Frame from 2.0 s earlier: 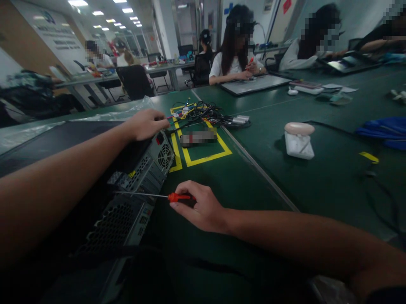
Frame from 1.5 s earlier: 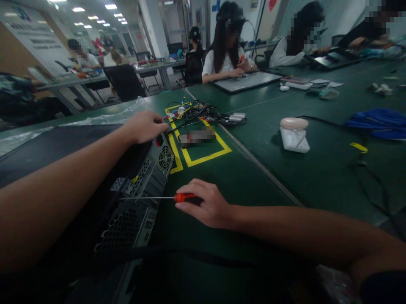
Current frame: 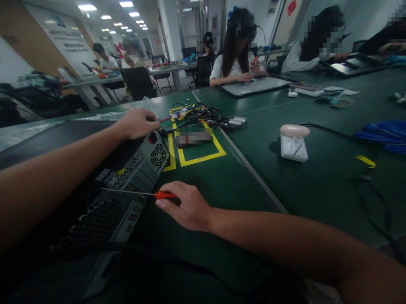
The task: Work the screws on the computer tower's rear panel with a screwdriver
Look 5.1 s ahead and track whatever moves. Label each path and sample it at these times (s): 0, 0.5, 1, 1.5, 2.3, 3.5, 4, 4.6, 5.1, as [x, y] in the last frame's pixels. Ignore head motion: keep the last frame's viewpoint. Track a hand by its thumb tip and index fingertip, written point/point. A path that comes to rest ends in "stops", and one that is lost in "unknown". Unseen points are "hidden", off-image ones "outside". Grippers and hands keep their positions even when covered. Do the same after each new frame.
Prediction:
left hand: [159, 126]/[157, 129] [159, 123]/[155, 128] [160, 123]/[155, 127] [162, 127]/[158, 127] [163, 140]/[159, 119] stops
right hand: [154, 203]/[157, 198] [157, 206]/[159, 199] [156, 205]/[159, 198] [155, 200]/[158, 199] [158, 202]/[167, 197] [156, 205]/[164, 197] [155, 205]/[161, 199] stops

